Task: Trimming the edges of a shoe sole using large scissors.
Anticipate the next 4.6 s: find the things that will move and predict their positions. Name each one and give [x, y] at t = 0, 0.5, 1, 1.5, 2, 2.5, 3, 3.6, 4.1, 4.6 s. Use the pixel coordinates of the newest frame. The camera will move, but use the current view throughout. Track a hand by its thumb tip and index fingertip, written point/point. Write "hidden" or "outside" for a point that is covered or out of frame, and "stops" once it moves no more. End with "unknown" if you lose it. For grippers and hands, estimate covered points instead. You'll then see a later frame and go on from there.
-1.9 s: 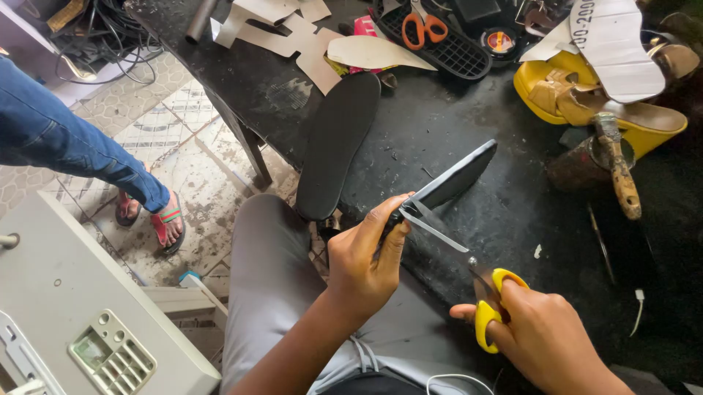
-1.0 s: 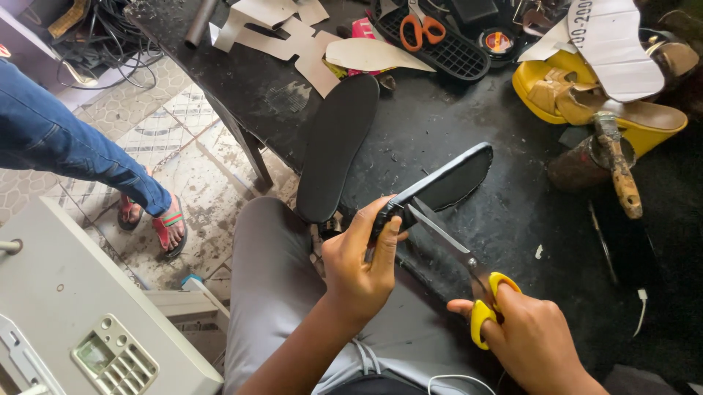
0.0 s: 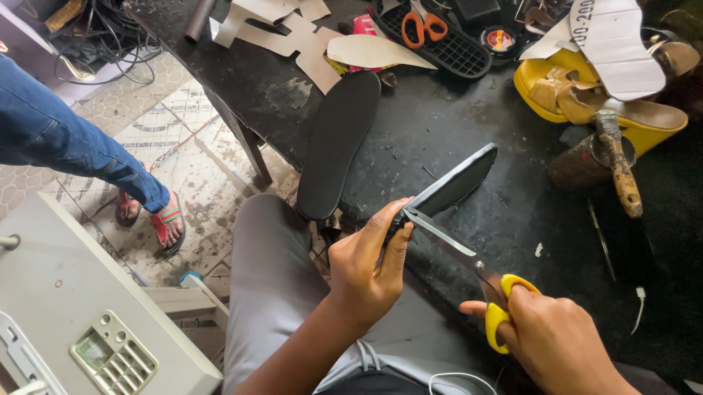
large yellow-handled scissors: [478, 266] [487, 255] [483, 251] [485, 246] [483, 257] [491, 266] [490, 258] [515, 139] [468, 159] [466, 155]
black shoe sole with folded edge: [445, 188] [444, 189] [446, 189] [439, 189] [443, 188] [451, 190] [451, 190] [424, 180] [432, 179] [436, 180]
left hand: [409, 225]/[404, 199] [408, 220]/[405, 195] [404, 221]/[403, 196] [401, 218]/[396, 195] [406, 222]/[401, 197] [416, 231]/[412, 203] [416, 228]/[411, 203] [380, 203]/[369, 177] [372, 194]/[377, 192] [379, 198]/[380, 196]
right hand: [495, 320]/[508, 302] [517, 309]/[520, 296] [500, 296]/[520, 283] [504, 295]/[522, 277] [509, 314]/[511, 298] [519, 323]/[532, 311] [519, 305]/[530, 297] [482, 183]/[475, 206] [443, 184]/[440, 208] [442, 182]/[439, 205]

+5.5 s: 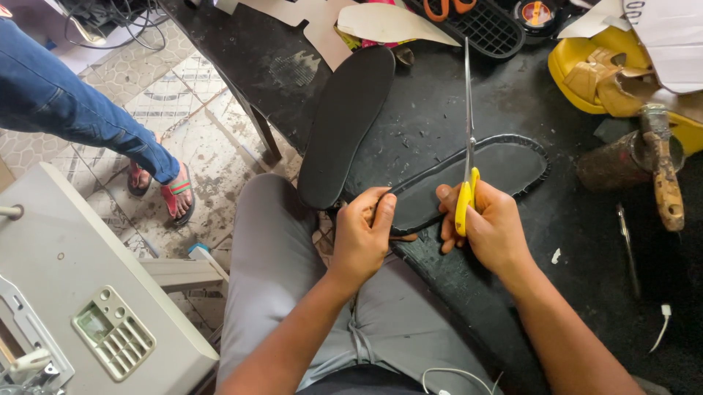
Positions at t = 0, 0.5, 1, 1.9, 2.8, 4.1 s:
large yellow-handled scissors: [470, 148] [478, 163] [465, 258] [471, 262] [481, 246] [498, 256]
black shoe sole with folded edge: [457, 180] [457, 183] [454, 187] [469, 197] [462, 183] [462, 174]
left hand: [394, 197]/[402, 194] [397, 209]/[404, 188] [380, 209]/[405, 186] [396, 230]/[412, 199] [395, 219]/[408, 190] [401, 230]/[408, 191]
right hand: [443, 190]/[445, 208] [462, 231]/[460, 218] [468, 318]/[482, 298] [478, 317]/[504, 319] [489, 294]/[505, 282] [533, 315]/[557, 313]

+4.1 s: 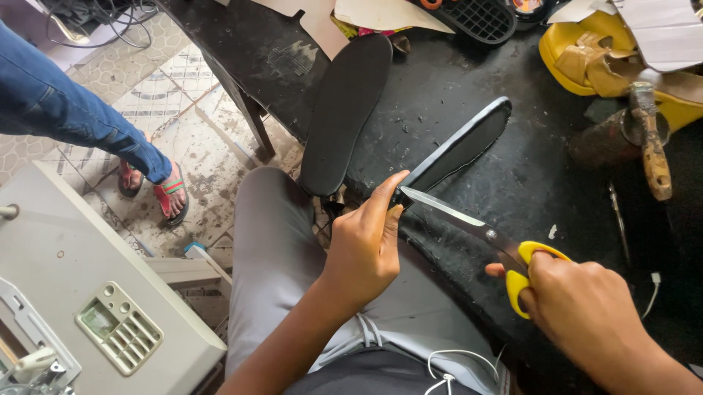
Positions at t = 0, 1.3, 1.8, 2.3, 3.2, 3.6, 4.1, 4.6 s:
large yellow-handled scissors: [490, 235] [510, 234] [468, 233] [467, 233] [470, 227] [471, 230] stops
black shoe sole with folded edge: [455, 151] [459, 155] [461, 165] [459, 167] stops
left hand: [398, 208]/[403, 170] [408, 207]/[410, 173] [390, 200]/[405, 173] [387, 200]/[403, 172] [386, 201]/[401, 178] [391, 199]/[407, 172] [393, 206]/[405, 178] [388, 206]/[405, 179]
right hand: [525, 289]/[547, 286] [538, 290]/[551, 282] [483, 279]/[500, 271] [477, 278]/[501, 272] [489, 277]/[507, 274] [488, 276]/[504, 263] [484, 282]/[499, 267] [483, 283]/[502, 269]

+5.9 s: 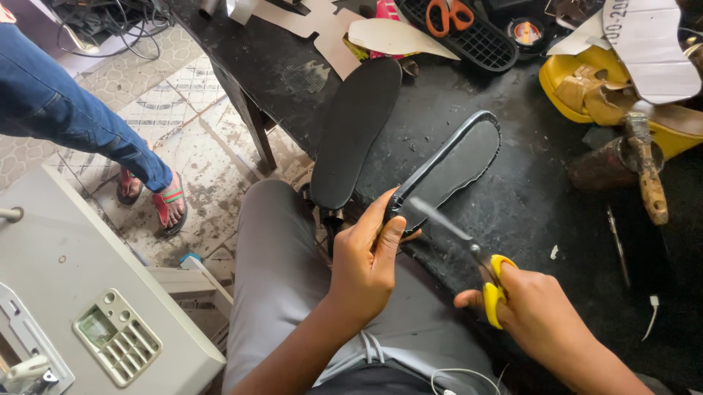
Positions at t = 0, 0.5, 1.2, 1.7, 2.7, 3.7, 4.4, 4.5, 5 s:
large yellow-handled scissors: [473, 248] [477, 246] [474, 248] [477, 249] [479, 253] [525, 186] [506, 185] [504, 184] [468, 224]
black shoe sole with folded edge: [448, 171] [479, 179] [473, 188] [469, 187] [469, 187] [471, 186] [451, 182] [454, 181] [463, 180]
left hand: [400, 217]/[405, 188] [411, 219]/[421, 194] [401, 223]/[415, 197] [400, 221]/[413, 195] [409, 225]/[419, 199] [404, 208]/[415, 188] [388, 189]/[394, 189] [390, 191]/[396, 190] [389, 203]/[406, 188]
right hand: [483, 293]/[488, 280] [488, 286]/[508, 281] [493, 290]/[509, 288] [493, 290]/[506, 279] [495, 299]/[512, 288] [488, 230]/[493, 242] [464, 221]/[473, 225] [463, 222]/[475, 225] [476, 261]/[493, 259]

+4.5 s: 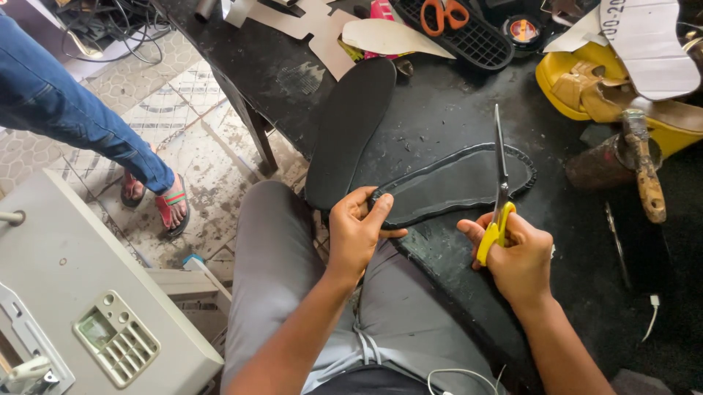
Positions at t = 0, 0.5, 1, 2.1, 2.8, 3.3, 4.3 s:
large yellow-handled scissors: [503, 187] [467, 227] [469, 230] [470, 235] [474, 234] [475, 239] [487, 242]
black shoe sole with folded edge: [451, 184] [460, 183] [450, 190] [465, 204] [452, 203] stops
left hand: [388, 195]/[394, 194] [386, 208]/[403, 193] [381, 219]/[394, 192] [389, 227]/[399, 201] [387, 233]/[399, 205] [391, 238]/[396, 207] [397, 239]/[404, 207]
right hand: [462, 225]/[474, 228] [476, 264]/[493, 262] [495, 278]/[510, 251] [502, 270]/[512, 256] [499, 280]/[521, 265] [515, 280]/[525, 274] [521, 282]/[545, 273]

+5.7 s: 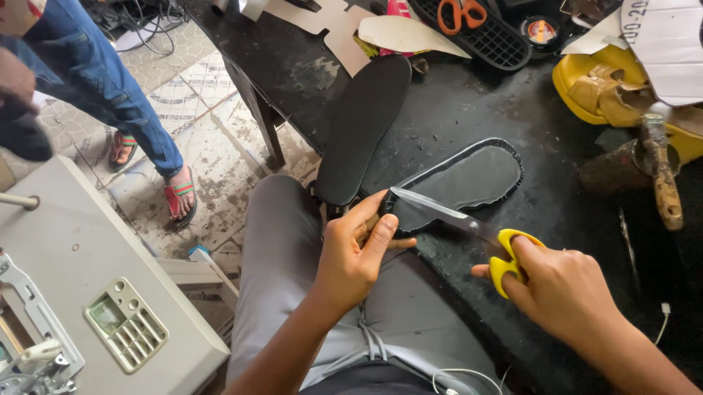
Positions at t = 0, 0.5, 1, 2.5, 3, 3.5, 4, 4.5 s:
large yellow-handled scissors: [473, 225] [481, 239] [478, 234] [487, 239] [500, 236] [496, 235] [482, 227] [509, 183]
black shoe sole with folded edge: [455, 184] [452, 186] [462, 190] [456, 181] [440, 171] [444, 175] [452, 177] [459, 191]
left hand: [392, 216]/[400, 190] [393, 224]/[399, 196] [395, 224]/[403, 195] [401, 227]/[401, 196] [397, 227]/[396, 190] [399, 230]/[399, 194] [399, 223]/[401, 193] [389, 210]/[396, 187]
right hand: [493, 267]/[505, 240] [505, 282]/[522, 267] [501, 273]/[517, 255] [511, 277]/[531, 265] [540, 285]/[560, 272] [522, 274]/[546, 267] [521, 263]/[530, 256] [505, 240]/[504, 239]

